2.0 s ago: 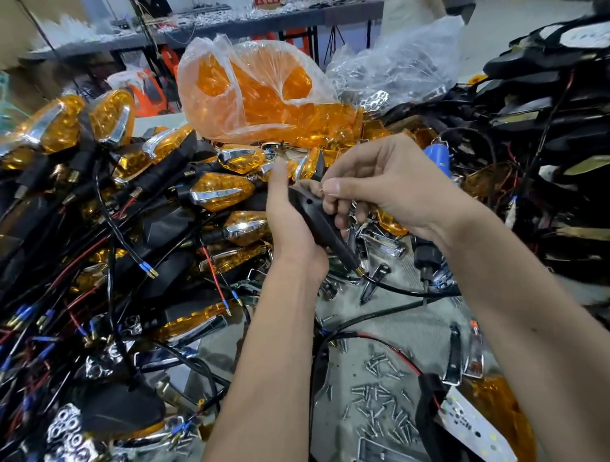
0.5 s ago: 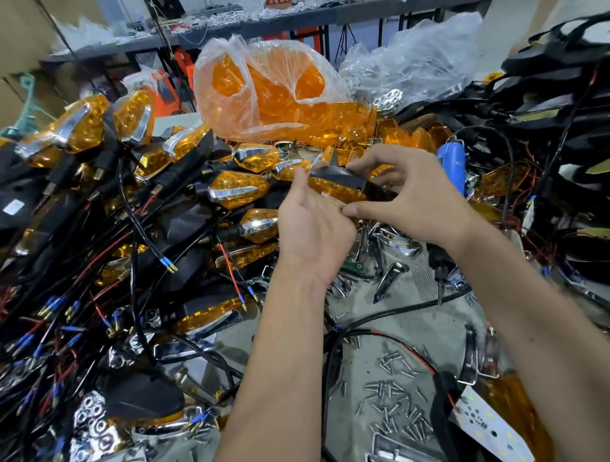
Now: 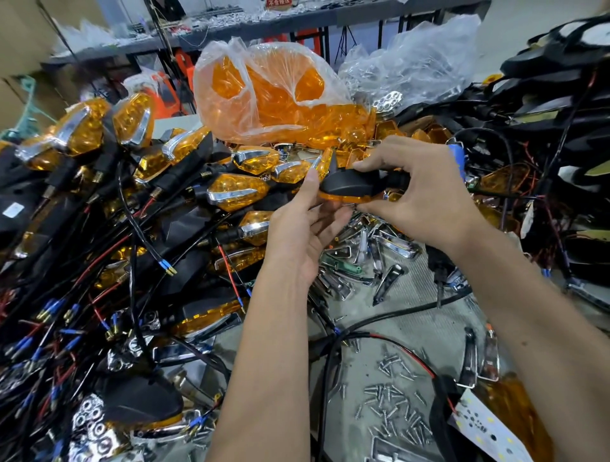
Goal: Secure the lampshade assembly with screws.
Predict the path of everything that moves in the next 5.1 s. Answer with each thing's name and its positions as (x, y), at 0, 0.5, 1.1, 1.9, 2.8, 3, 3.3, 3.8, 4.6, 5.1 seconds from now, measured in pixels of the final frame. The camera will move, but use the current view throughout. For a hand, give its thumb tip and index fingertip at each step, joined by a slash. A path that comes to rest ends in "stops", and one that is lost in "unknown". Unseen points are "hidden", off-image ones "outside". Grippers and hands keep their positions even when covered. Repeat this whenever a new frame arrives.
black turn signal with amber lens: (349, 185) (355, 194) (361, 198) (354, 196) (361, 186) (364, 189) (360, 192) (349, 194) (353, 217) (354, 220)
blue electric screwdriver: (456, 171) (456, 171) (456, 171) (456, 171) (456, 171) (456, 171) (456, 171) (456, 171) (446, 196) (535, 126)
left hand: (318, 175)/(334, 191) (330, 190)/(337, 198) (340, 186)/(340, 190) (334, 192)/(335, 188) (337, 174)/(349, 171) (339, 179)/(348, 176) (331, 182)/(346, 175) (366, 166)/(376, 183) (378, 199)/(370, 207) (384, 222)/(374, 221)
right hand: (359, 206)/(359, 172) (358, 203)/(366, 187) (368, 185)/(365, 208) (356, 204)/(347, 188) (373, 165)/(368, 196) (367, 169)/(367, 196) (357, 174)/(363, 198) (349, 176)/(349, 198) (418, 194)/(466, 194) (530, 87)/(513, 106)

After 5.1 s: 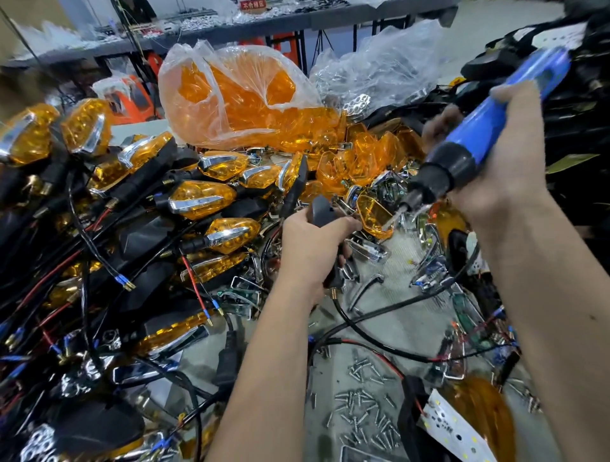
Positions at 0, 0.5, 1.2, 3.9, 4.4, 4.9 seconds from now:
black turn signal with amber lens: (324, 224) hidden hidden hidden (288, 217) (273, 197)
blue electric screwdriver: (481, 129) hidden hidden hidden (415, 193) (405, 179)

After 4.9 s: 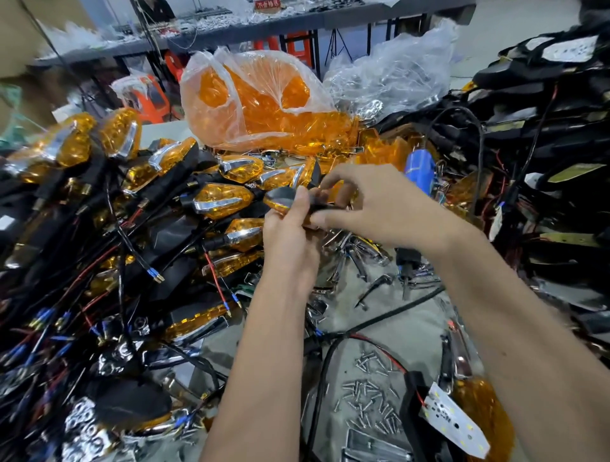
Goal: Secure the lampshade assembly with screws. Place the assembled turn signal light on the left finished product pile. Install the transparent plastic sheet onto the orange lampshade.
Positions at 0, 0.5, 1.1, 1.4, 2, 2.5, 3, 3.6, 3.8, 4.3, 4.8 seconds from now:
black turn signal with amber lens: (288, 200) (269, 92) (147, 126) (154, 145) (158, 138) stops
orange lampshade: (383, 219) (383, 219) (383, 219) (383, 219) (371, 205) (382, 168) (354, 201) (326, 203) (324, 205) (344, 211) (345, 209)
shiny plastic strip: (375, 289) (375, 289) (375, 289) (375, 289) (375, 289) (375, 289) (375, 289) (365, 270) (368, 207) (361, 190) (356, 197)
left hand: (303, 190)/(307, 198) (267, 139)/(302, 165) (75, 207)/(78, 214) (82, 194)/(76, 193) (365, 244)/(371, 243) (355, 198)/(359, 208) (352, 203)/(350, 208) (342, 215)/(336, 194) (344, 203)/(332, 198) (331, 195)/(349, 203) (336, 208)/(341, 203)
right hand: (310, 220)/(321, 197) (251, 116)/(283, 96) (106, 125)/(148, 136) (143, 145)/(180, 130) (358, 219)/(364, 193) (374, 180)/(380, 148) (353, 212)/(374, 198) (365, 270)/(363, 269) (369, 214)/(372, 217) (360, 202)/(363, 194) (359, 205)/(367, 201)

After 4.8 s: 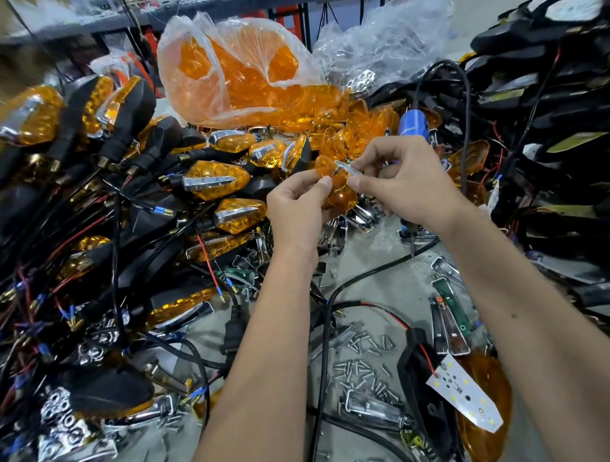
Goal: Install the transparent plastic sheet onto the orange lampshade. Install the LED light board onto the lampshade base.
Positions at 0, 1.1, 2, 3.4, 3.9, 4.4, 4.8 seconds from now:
orange lampshade: (335, 185) (323, 172) (351, 184) (363, 262) stops
shiny plastic strip: (347, 170) (325, 172) (354, 185) hidden hidden hidden hidden
black base with white LED board: hidden hidden hidden hidden hidden (605, 222) outside
left hand: (326, 183)/(332, 178) (335, 171)/(325, 170) (347, 176)/(352, 184) (325, 163)/(343, 188) (398, 134)/(414, 166) (565, 237)/(574, 207) outside
right hand: (350, 179)/(359, 174) (338, 182)/(347, 186) (362, 198)/(369, 195) (351, 262)/(352, 250) (423, 210)/(431, 204) outside/(585, 195) outside

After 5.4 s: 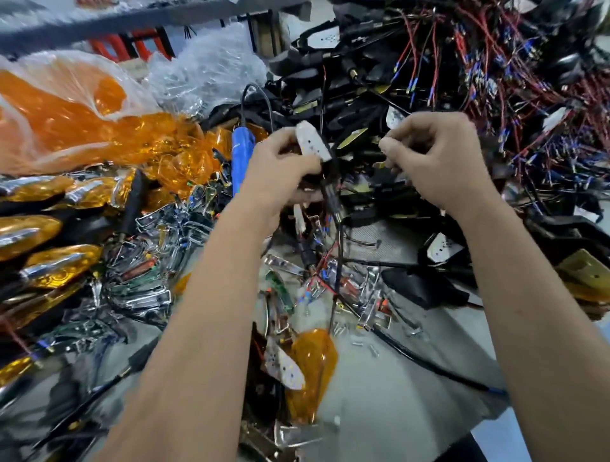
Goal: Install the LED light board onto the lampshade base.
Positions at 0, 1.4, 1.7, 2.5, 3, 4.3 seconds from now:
black base with white LED board: (315, 152) (179, 216) (188, 225) (168, 216) (164, 211) (155, 214)
left hand: (315, 171)/(319, 149) (163, 212)/(187, 210) (173, 210)/(190, 212) (141, 208)/(157, 202) (136, 202)/(148, 193) (128, 209)/(133, 199)
right hand: (384, 141)/(385, 152) (162, 199)/(166, 202) (169, 206)/(155, 202) (163, 210)/(173, 219) (165, 212)/(171, 214) (156, 217)/(170, 211)

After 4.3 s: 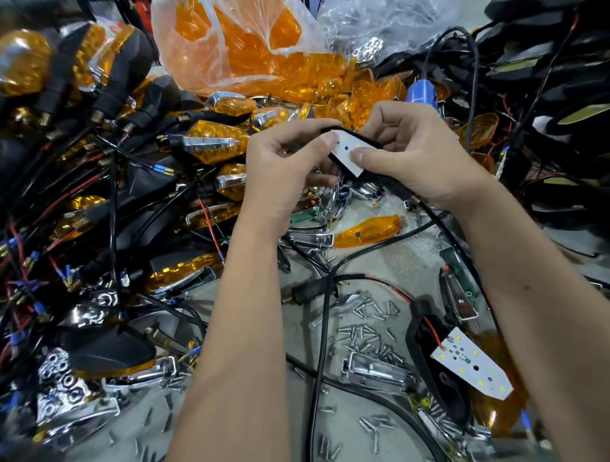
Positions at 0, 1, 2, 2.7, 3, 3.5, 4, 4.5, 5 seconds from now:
black base with white LED board: (350, 152) (348, 151) (348, 152) (317, 138) (267, 126) (131, 143) outside outside outside
chrome perforated reflector: (60, 382) (60, 382) (60, 382) (60, 382) (60, 382) (60, 382) (60, 382) (60, 382) (82, 329)
left hand: (327, 141)/(334, 131) (324, 139)/(334, 133) (321, 139)/(333, 131) (296, 113)/(332, 119) (230, 107)/(288, 109) unknown
right hand: (349, 155)/(365, 152) (348, 154)/(362, 151) (345, 154)/(363, 149) (309, 144)/(334, 153) (296, 116)/(313, 132) (152, 286)/(150, 284) (119, 410)/(84, 378) (119, 410)/(127, 361) (126, 328)/(68, 328)

